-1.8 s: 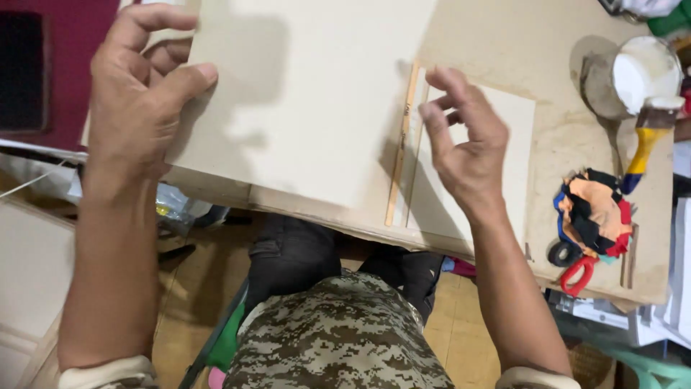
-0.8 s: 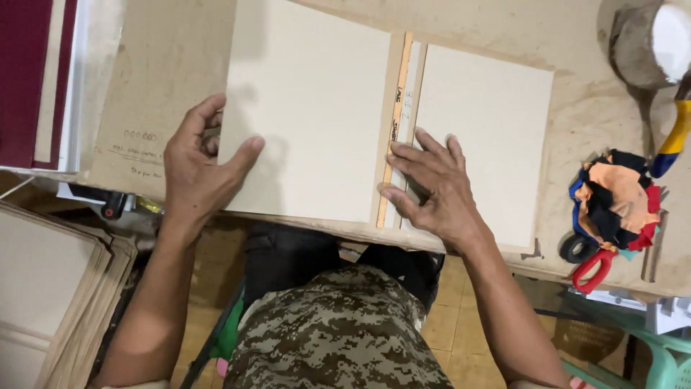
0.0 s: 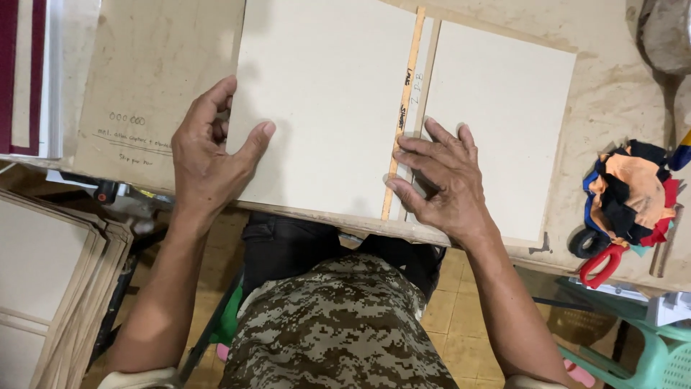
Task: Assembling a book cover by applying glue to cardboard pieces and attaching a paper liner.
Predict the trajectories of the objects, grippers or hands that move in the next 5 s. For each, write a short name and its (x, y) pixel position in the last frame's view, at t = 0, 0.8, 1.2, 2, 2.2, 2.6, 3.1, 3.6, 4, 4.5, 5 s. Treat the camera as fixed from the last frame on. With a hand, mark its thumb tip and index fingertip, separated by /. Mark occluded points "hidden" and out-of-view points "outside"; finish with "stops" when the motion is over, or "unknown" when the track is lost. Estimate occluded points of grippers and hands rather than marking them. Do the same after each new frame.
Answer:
cream cardboard cover board: (320, 106) (319, 106) (320, 106) (318, 106) (323, 110) (325, 109) (307, 109) (320, 107) (323, 118) (326, 114) (313, 120)
wooden spacer stick: (404, 112) (403, 114) (403, 114) (402, 114) (403, 110) (405, 120) (404, 121) (416, 128) (411, 125) (416, 130) (416, 130)
left hand: (267, 127)/(229, 83) (268, 124)/(232, 81) (267, 122)/(232, 79) (269, 125)/(234, 81) (263, 127)/(234, 84) (249, 121)/(244, 86) (254, 129)/(198, 120) (266, 128)/(259, 96) (267, 119)/(248, 88) (285, 128)/(259, 94) (276, 129)/(248, 92)
right hand: (386, 184)/(395, 160) (388, 182)/(396, 158) (388, 183)/(396, 158) (389, 183)/(396, 160) (392, 183)/(397, 162) (394, 187)/(400, 160) (395, 188)/(401, 161) (397, 186)/(401, 162) (398, 188)/(399, 161) (463, 161)/(467, 123) (551, 106)/(560, 74)

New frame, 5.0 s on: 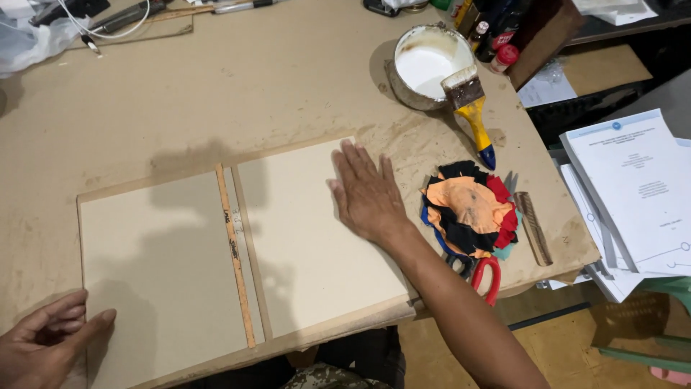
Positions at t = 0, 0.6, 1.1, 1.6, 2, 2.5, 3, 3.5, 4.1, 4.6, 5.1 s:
cream cardboard cover board: (160, 281) (155, 271) (158, 280) (173, 276) (178, 269) (118, 300) (133, 295) (147, 279) (136, 278) (162, 251) outside
left hand: (112, 311)/(81, 292) (114, 314)/(73, 334) (107, 313)/(80, 295) (97, 310)/(92, 293) (86, 303)/(105, 284) (40, 328)/(78, 306) (81, 315)/(73, 318) (79, 311)/(76, 283) (66, 311)/(61, 269) (96, 287)/(90, 263) outside
right hand: (332, 181)/(338, 150) (379, 154)/(363, 141) (449, 134)/(447, 117) (414, 138)/(414, 123) (381, 148)/(384, 135) (386, 151)/(386, 139) (374, 169)/(362, 156) (235, 284)/(237, 256) (237, 283)/(244, 254) (249, 277)/(241, 257) (232, 290)/(227, 266)

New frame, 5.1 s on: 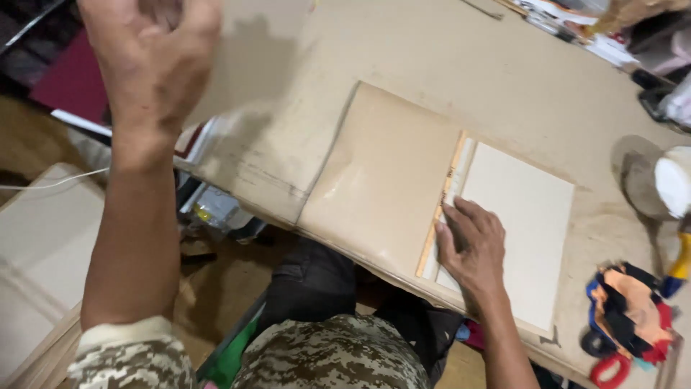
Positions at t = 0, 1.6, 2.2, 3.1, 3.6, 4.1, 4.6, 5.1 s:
cream cardboard cover board: (243, 49) (253, 59) stops
cream cardboard cover board: (515, 232) (515, 232) (515, 232) (515, 232) (515, 232) (515, 232) (495, 235) (493, 239)
narrow cardboard spine strip: (453, 194) (453, 194) (459, 203) (496, 87) (520, 74) stops
left hand: outside/(184, 1) (406, 188)/(415, 171) (443, 207)/(459, 168) (432, 206)/(442, 167) (438, 217)/(450, 175) (404, 205)/(412, 177) (464, 125)/(456, 122) (429, 224)/(434, 185)
right hand: (439, 227)/(444, 208) (475, 181)/(470, 176) (477, 138)/(476, 139) (497, 146)/(501, 118) (453, 221)/(480, 196) (468, 224)/(488, 204) (439, 229)/(454, 208) (446, 223)/(475, 199)

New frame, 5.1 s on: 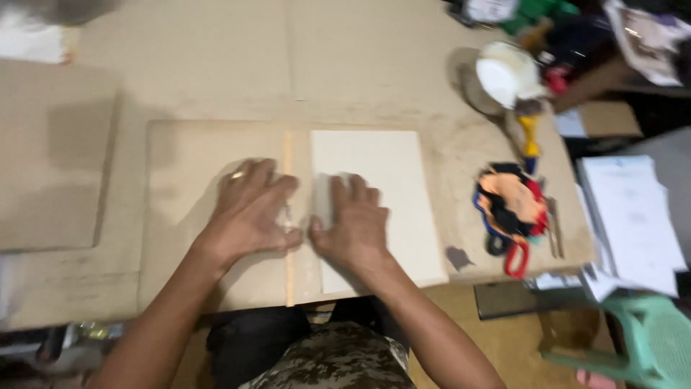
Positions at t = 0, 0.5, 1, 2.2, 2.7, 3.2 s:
cream cardboard cover board: (375, 207) (373, 202) (426, 198) hidden (592, 242) hidden
wooden spacer stick: (289, 214) (279, 223) (271, 222) (247, 251) stops
brown paper liner sheet: (300, 211) (296, 216) (294, 213) (265, 225) (256, 237) (231, 237)
left hand: (305, 232)/(294, 189) (304, 245)/(294, 184) (296, 242)/(293, 187) (368, 320)/(407, 257) (386, 292)/(388, 273) (354, 312)/(388, 280)
right hand: (317, 223)/(336, 183) (328, 223)/(336, 188) (432, 184)/(430, 145) unknown

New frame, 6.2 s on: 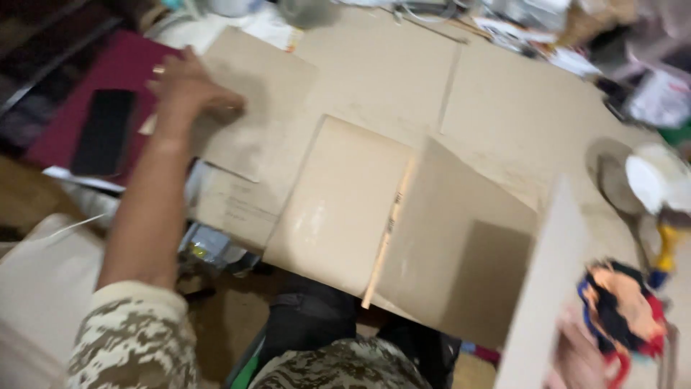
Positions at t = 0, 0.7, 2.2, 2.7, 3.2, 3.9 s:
cream cardboard cover board: (238, 106) (230, 100) (241, 102) (228, 98) (268, 106) (387, 211)
cream cardboard cover board: (545, 292) (595, 312) (644, 278) (560, 285) (510, 261) (484, 256)
wooden spacer stick: (390, 227) (398, 221) (444, 134) stops
left hand: (240, 106)/(185, 50) (389, 229)/(402, 181) (212, 103)/(183, 68) (201, 106)/(196, 122) (216, 130)/(204, 95) (332, 214)/(317, 167)
right hand: (590, 332)/(583, 334) (590, 319)/(569, 295) (648, 336)/(642, 308) (643, 324)/(635, 312) (579, 277)/(583, 266) (553, 266)/(555, 255)

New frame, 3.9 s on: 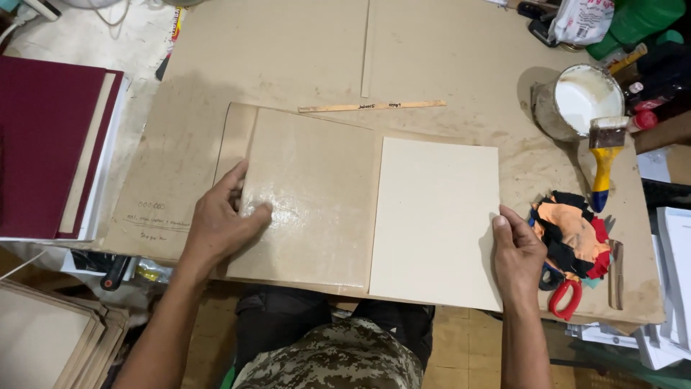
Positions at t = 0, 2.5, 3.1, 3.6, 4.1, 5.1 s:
cream cardboard cover board: (437, 221) (436, 241) (411, 225) (410, 219) stops
left hand: (260, 215)/(239, 168) (255, 204)/(235, 165) (252, 203)/(225, 168) (249, 204)/(226, 167) (247, 203)/(225, 168) (241, 204)/(218, 170)
right hand: (501, 219)/(503, 207) (517, 240)/(518, 227) (473, 214)/(468, 205) (470, 211)/(468, 201) (457, 212)/(469, 201) (457, 212)/(467, 202)

